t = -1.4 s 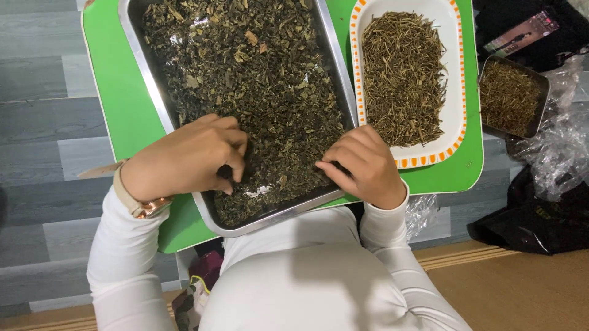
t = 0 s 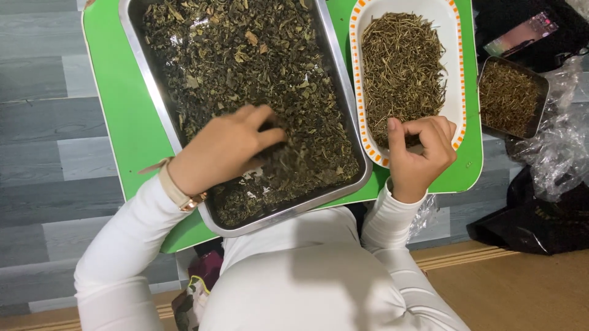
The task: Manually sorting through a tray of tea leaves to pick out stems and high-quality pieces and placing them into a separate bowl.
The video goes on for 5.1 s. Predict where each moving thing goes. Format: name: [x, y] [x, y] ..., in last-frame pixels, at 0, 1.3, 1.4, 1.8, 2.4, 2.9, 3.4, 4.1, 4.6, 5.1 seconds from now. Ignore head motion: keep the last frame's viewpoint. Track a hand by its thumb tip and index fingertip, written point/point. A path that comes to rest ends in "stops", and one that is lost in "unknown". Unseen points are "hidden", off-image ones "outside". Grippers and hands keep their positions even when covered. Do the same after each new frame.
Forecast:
left hand: [266, 160]/[282, 136] [255, 117]/[259, 109] [253, 110]/[253, 94] [261, 136]/[244, 59] [257, 120]/[268, 109] [285, 164]/[308, 127] [264, 146]/[276, 87] [224, 112]/[217, 109] [249, 150]/[255, 136] [232, 177]/[248, 156]
right hand: [392, 116]/[399, 138] [383, 117]/[393, 141] [383, 119]/[393, 141] [382, 119]/[392, 141] [380, 116]/[391, 141] [379, 120]/[389, 140] stops

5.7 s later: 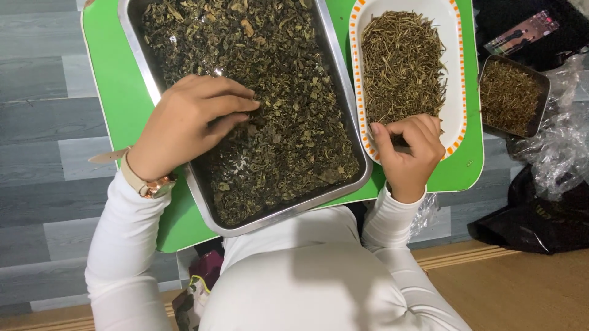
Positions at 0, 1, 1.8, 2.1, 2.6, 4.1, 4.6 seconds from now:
small tea stem: hidden hidden [264, 142] [268, 153] [302, 187] hidden hidden
left hand: [245, 117]/[257, 107] [225, 152]/[227, 146] [256, 145]/[261, 147] [264, 152]/[264, 149] [301, 191]/[301, 186] [238, 116]/[226, 65] [257, 122]/[264, 111]
right hand: [375, 120]/[385, 140] [374, 120]/[385, 141] [373, 120]/[384, 140] [365, 145]/[375, 158] [293, 190]/[301, 190] [391, 116]/[393, 118] [386, 116]/[389, 123]

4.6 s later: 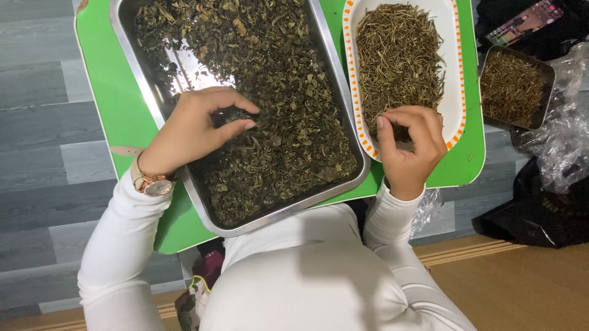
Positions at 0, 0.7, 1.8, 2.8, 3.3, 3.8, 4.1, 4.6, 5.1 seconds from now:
left hand: [251, 122]/[258, 111] [262, 187]/[283, 172] [264, 148]/[270, 124] [274, 165]/[285, 131] [251, 117]/[251, 91] [265, 73]/[276, 20] [255, 96]/[269, 41] [270, 147]/[292, 94] [266, 142]/[290, 113]
right hand: [382, 113]/[385, 119] [379, 113]/[381, 120] [373, 116]/[374, 123] [371, 117]/[374, 124] [369, 117]/[371, 123] stops

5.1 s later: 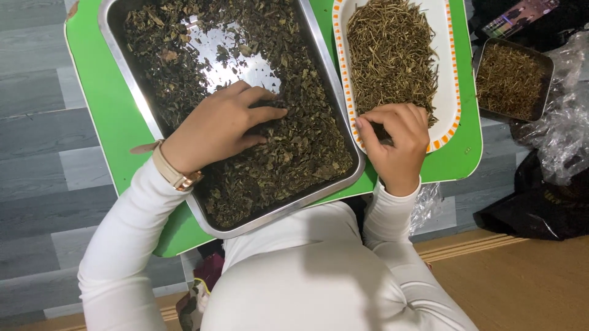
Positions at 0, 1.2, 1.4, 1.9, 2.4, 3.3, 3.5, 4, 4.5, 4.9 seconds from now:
left hand: [261, 142]/[284, 112] [276, 128]/[294, 125] [276, 132]/[294, 130] [276, 133]/[294, 133] [278, 137]/[293, 134] [280, 138]/[296, 134] [280, 136]/[296, 135] [275, 123]/[290, 121] [276, 129]/[290, 128] [279, 131]/[291, 128]
right hand: [359, 114]/[363, 121] [319, 146]/[321, 146] [292, 154]/[292, 150] [298, 146]/[299, 148] [288, 160]/[290, 159] [308, 143]/[302, 144] [305, 148]/[301, 148] [348, 135]/[355, 136] [357, 131]/[360, 133] [357, 130]/[357, 131]

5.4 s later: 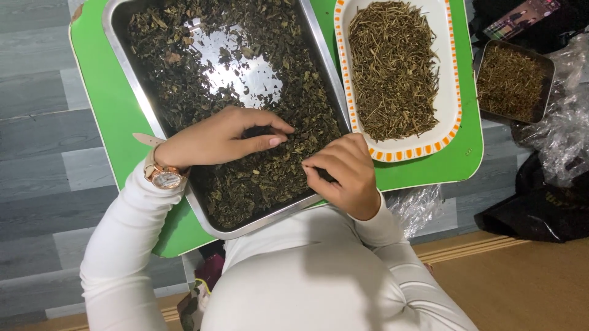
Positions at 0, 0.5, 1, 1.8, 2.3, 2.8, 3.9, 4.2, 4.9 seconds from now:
left hand: [283, 138]/[294, 135] [282, 141]/[294, 136] [281, 143]/[292, 136] [290, 166]/[294, 153] [281, 190]/[298, 148] [256, 192]/[302, 129] [252, 104]/[259, 96] [245, 100]/[244, 90] [235, 100]/[203, 76]
right hand: [305, 162]/[304, 165] [305, 161]/[307, 164] [344, 147]/[344, 148] [368, 158]/[366, 152] [311, 179]/[314, 155] [304, 172]/[304, 128] [308, 150]/[303, 141] [303, 157]/[305, 144] [287, 240]/[278, 197]

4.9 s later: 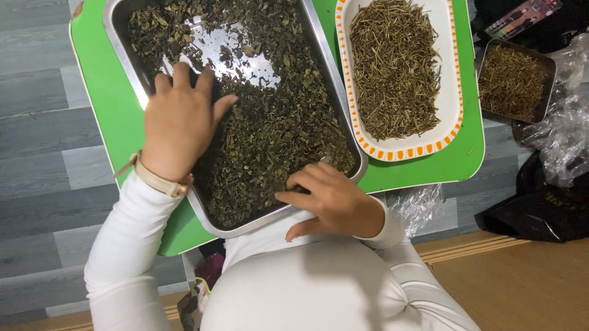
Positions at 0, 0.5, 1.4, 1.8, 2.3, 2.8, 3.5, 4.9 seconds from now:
left hand: [236, 98]/[204, 74] [268, 118]/[245, 113] [224, 74]/[268, 101] [231, 85]/[266, 103] [270, 180]/[298, 125] [248, 131]/[263, 80] [267, 161]/[269, 158] [284, 181]/[285, 180]
right hand: [288, 238]/[279, 195] [265, 231]/[264, 188] [298, 163]/[301, 153] [298, 154]/[299, 148] [285, 172]/[282, 154] [284, 175]/[272, 153] [291, 163]/[291, 160] [288, 178]/[290, 178]

